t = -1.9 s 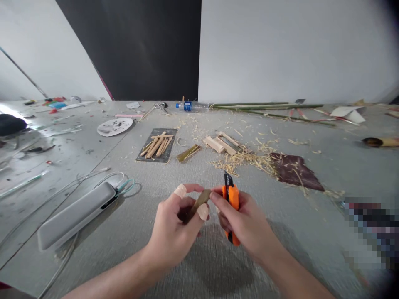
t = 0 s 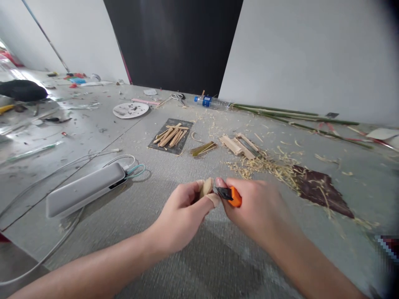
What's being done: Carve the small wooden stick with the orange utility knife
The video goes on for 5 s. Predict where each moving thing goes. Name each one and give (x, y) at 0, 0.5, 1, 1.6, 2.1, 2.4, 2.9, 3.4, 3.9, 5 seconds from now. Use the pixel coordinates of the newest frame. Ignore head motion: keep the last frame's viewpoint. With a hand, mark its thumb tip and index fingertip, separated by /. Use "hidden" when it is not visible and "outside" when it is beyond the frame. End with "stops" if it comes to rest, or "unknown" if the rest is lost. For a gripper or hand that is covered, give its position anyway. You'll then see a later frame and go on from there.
small wooden stick: (206, 189) (208, 190) (210, 194) (208, 192) (206, 197) (204, 198) (204, 198) stops
orange utility knife: (232, 196) (231, 196) (228, 195) (235, 192) (229, 198) (226, 200) (226, 199) (223, 193) (228, 197) (224, 195)
left hand: (221, 197)/(208, 207) (224, 194)/(214, 210) (232, 208)/(215, 222) (223, 197)/(205, 207) (232, 213)/(205, 211) (227, 217)/(200, 213) (231, 215)/(200, 216) (231, 204)/(201, 215) (234, 209)/(202, 213) (235, 207)/(203, 215)
right hand: (217, 183)/(236, 204) (218, 183)/(233, 203) (222, 181)/(231, 198) (223, 180)/(239, 198) (216, 188)/(231, 203) (217, 194)/(230, 206) (218, 188)/(227, 204) (219, 190)/(225, 202) (217, 188)/(229, 204) (219, 187)/(224, 202)

